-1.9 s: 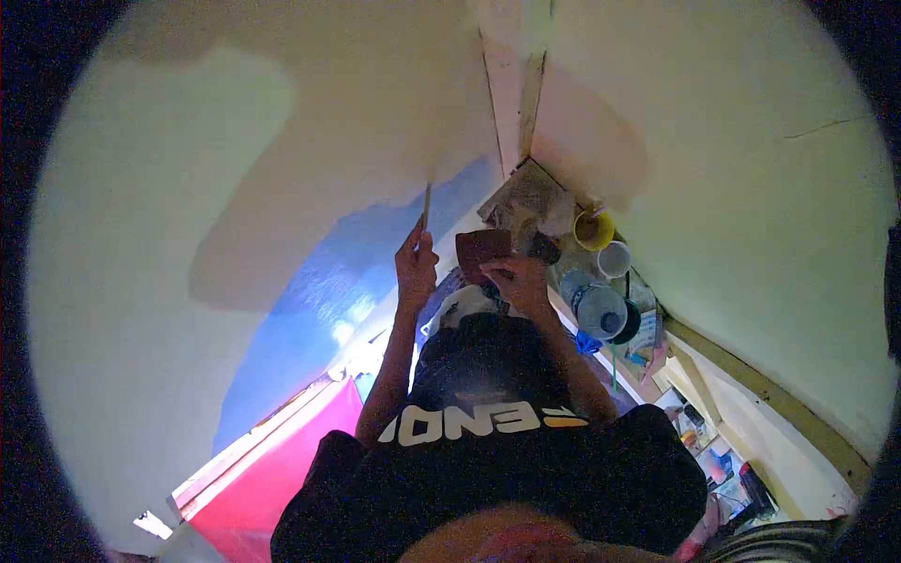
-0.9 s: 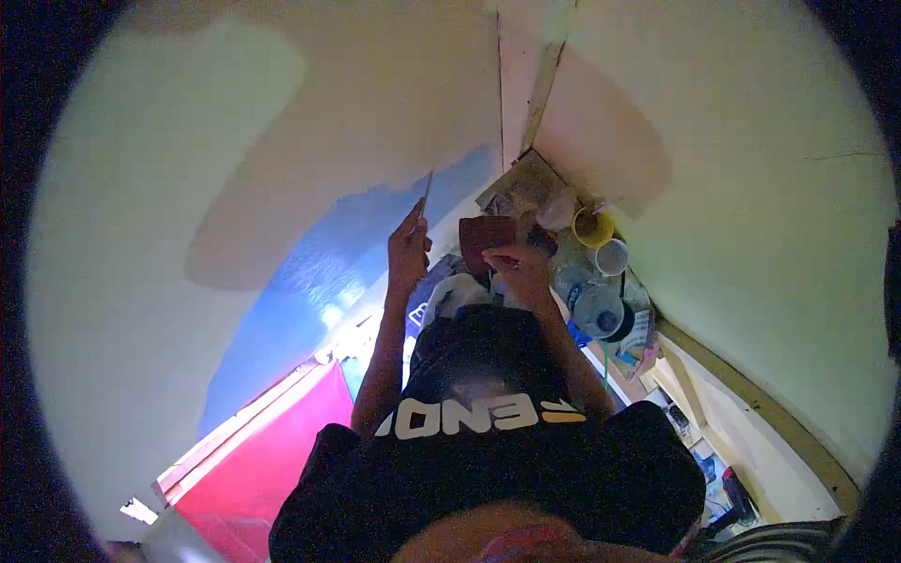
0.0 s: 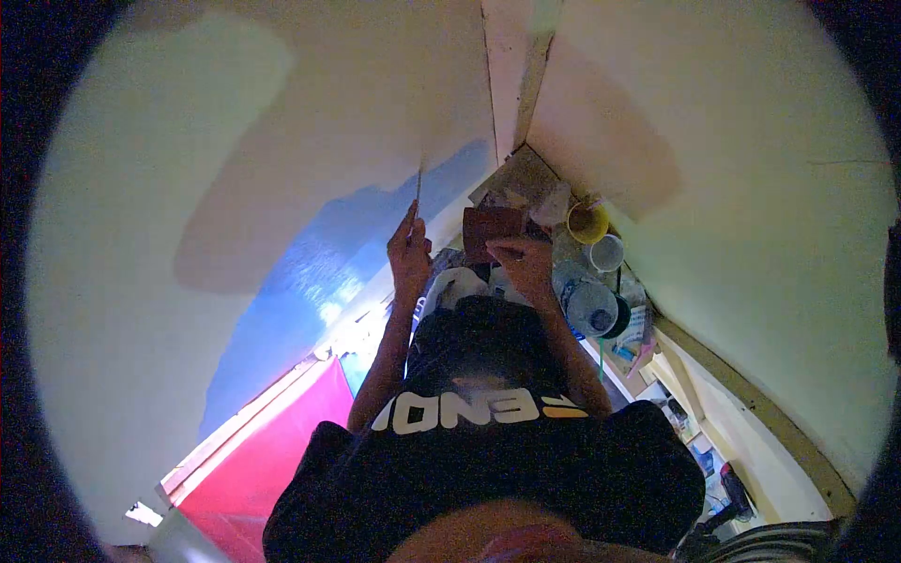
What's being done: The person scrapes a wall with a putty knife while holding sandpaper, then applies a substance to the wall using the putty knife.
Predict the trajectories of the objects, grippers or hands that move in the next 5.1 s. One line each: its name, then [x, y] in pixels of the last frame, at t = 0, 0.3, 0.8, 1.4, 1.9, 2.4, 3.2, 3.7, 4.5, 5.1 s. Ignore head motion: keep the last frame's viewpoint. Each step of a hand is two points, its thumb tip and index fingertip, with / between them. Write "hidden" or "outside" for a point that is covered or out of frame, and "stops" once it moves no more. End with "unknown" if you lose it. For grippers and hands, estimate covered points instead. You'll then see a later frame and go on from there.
putty knife with yellow handle: [415, 210] [412, 209] [416, 208] [422, 204] [425, 205] [423, 206] [423, 204] [431, 259] [437, 217] [417, 212]
dark red sandpaper sheet: [491, 231] [488, 232] [491, 234] [487, 240] [485, 241] [488, 239] [478, 271] [471, 297] [381, 305] [363, 307]
left hand: [420, 224]/[416, 209] [416, 224]/[412, 209] [422, 222]/[418, 207] [427, 217]/[425, 205] [432, 218]/[427, 207] [429, 219]/[426, 206] [427, 215]/[430, 208] [422, 243]/[434, 245] [385, 314]/[388, 292] [363, 319]/[360, 303]
right hand: [493, 251]/[494, 245] [491, 250]/[491, 244] [494, 250]/[494, 244] [489, 258]/[490, 250] [489, 258]/[490, 251] [490, 256]/[491, 249] [484, 260]/[488, 257] [429, 268]/[427, 249] [417, 243]/[418, 233] [394, 227]/[424, 194]

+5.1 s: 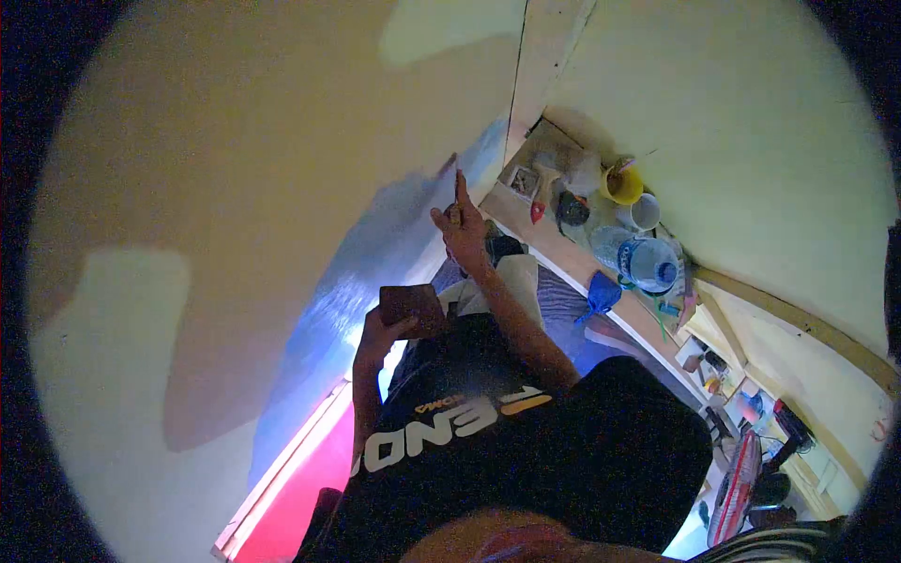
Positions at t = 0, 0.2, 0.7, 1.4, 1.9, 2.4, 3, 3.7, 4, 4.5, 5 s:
putty knife with yellow handle: [458, 197] [463, 189] [468, 195] [474, 187] [481, 177] [478, 183] [477, 188] [464, 197] [464, 199] [468, 195] [459, 201]
dark red sandpaper sheet: [412, 310] [409, 309] [407, 307] [417, 298] [420, 298] [421, 294] [429, 289] [431, 280] [425, 275] [434, 286] [423, 289]
left hand: [416, 323]/[407, 307] [409, 319]/[404, 304] [408, 318]/[402, 303] [417, 311]/[413, 303] [420, 310]/[415, 303] [422, 309]/[417, 303] [431, 301]/[425, 291] [432, 293]/[424, 279] [431, 290]/[423, 274] [436, 299]/[431, 284] [424, 300]/[421, 287]
right hand: [436, 216]/[461, 177] [444, 203]/[469, 161] [454, 203]/[468, 165] [457, 197]/[475, 159] [466, 189]/[479, 158] [464, 192]/[479, 161] [464, 199]/[479, 164] [451, 205]/[467, 174] [450, 206]/[465, 169] [450, 200]/[469, 164] [441, 209]/[461, 170]

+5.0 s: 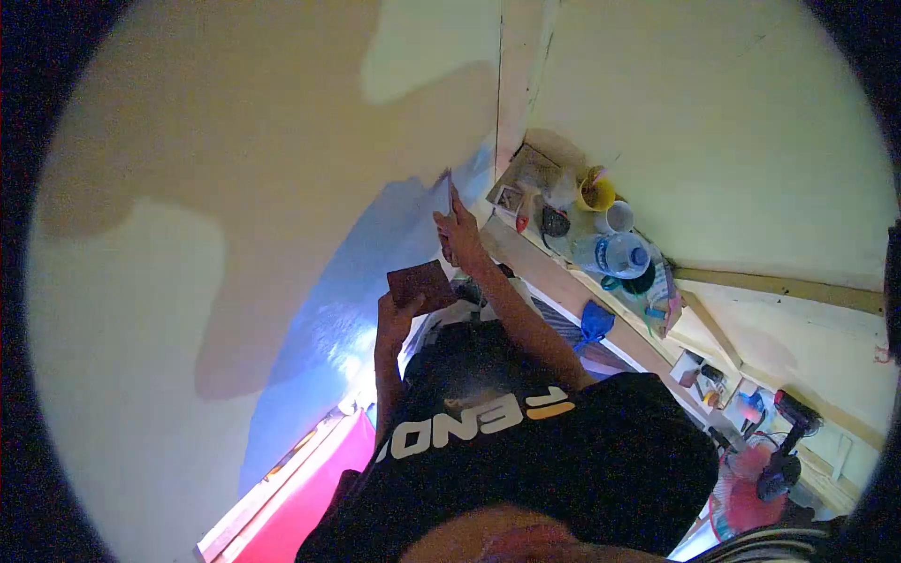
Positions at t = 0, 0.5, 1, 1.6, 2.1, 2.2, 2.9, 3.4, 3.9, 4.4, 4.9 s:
putty knife with yellow handle: [452, 211] [451, 212] [458, 204] [456, 217] [465, 201] [468, 198] [467, 198] [472, 192] [474, 194] [454, 220] [471, 221]
dark red sandpaper sheet: [421, 289] [412, 293] [422, 284] [438, 279] [442, 279] [441, 278] [441, 272] [445, 277] [444, 274] [449, 283] [424, 311]
left hand: [421, 298]/[419, 288] [413, 305]/[409, 295] [424, 297]/[419, 287] [440, 288]/[435, 280] [444, 292]/[438, 285] [444, 289]/[438, 282] [443, 282]/[437, 275] [446, 287]/[441, 282] [446, 284]/[439, 279] [450, 289]/[444, 282] [426, 320]/[421, 315]
right hand: [437, 217]/[454, 185] [437, 217]/[452, 184] [441, 216]/[454, 185] [442, 223]/[452, 190] [449, 199]/[466, 176] [452, 199]/[469, 171] [452, 203]/[465, 178] [463, 186]/[470, 172] [462, 198]/[472, 176] [444, 226]/[444, 209] [475, 202]/[463, 216]

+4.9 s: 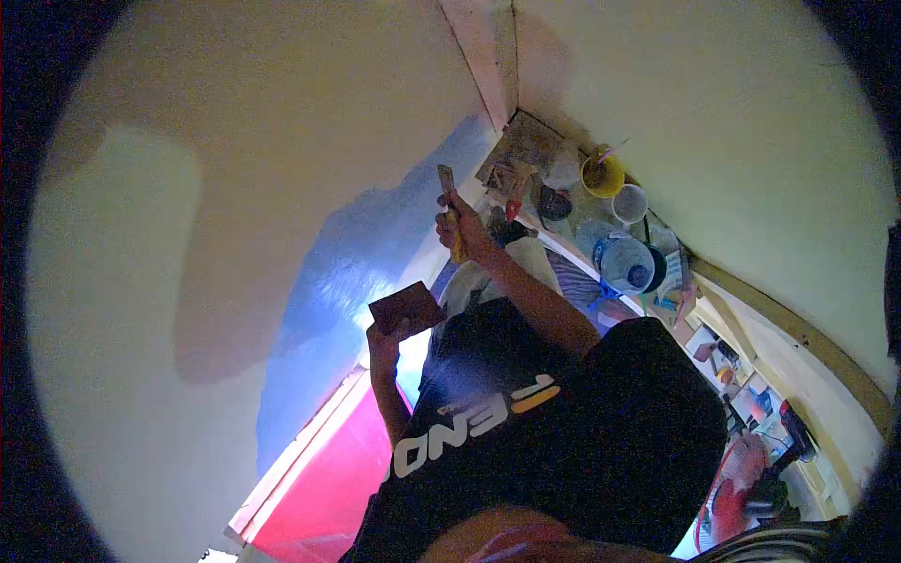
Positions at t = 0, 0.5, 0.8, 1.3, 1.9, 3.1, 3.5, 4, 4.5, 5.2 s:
putty knife with yellow handle: [452, 211] [446, 195] [448, 196] [450, 197] [446, 206] [447, 199] [440, 206] [426, 205] [433, 204] [437, 194]
right hand: [456, 189]/[443, 206] [451, 170]/[442, 183] [450, 177]/[440, 190] [453, 179]/[446, 194] [449, 179]/[441, 192] [450, 173]/[444, 187] [438, 185]/[425, 186] [408, 200]/[430, 161] [416, 198]/[431, 156] [418, 186]/[440, 148]

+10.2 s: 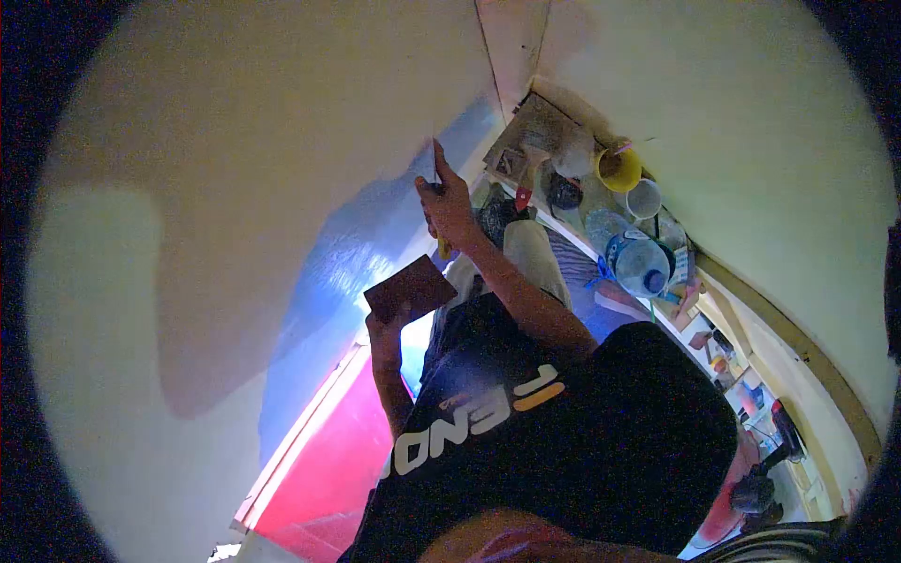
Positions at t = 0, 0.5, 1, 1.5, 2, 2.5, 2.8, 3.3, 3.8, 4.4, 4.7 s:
putty knife with yellow handle: [438, 193] [437, 194] [441, 189] [447, 185] [453, 183] [459, 180] [454, 179] [459, 176] [463, 170] [460, 168] [456, 174]
right hand: [414, 183]/[437, 144] [415, 181]/[439, 147] [419, 176]/[445, 141] [427, 169]/[448, 136] [431, 168]/[452, 133] [436, 163]/[456, 132] [430, 169]/[450, 136] [435, 160]/[455, 131] [439, 158]/[460, 124] [434, 158]/[459, 122] [433, 165]/[456, 129]

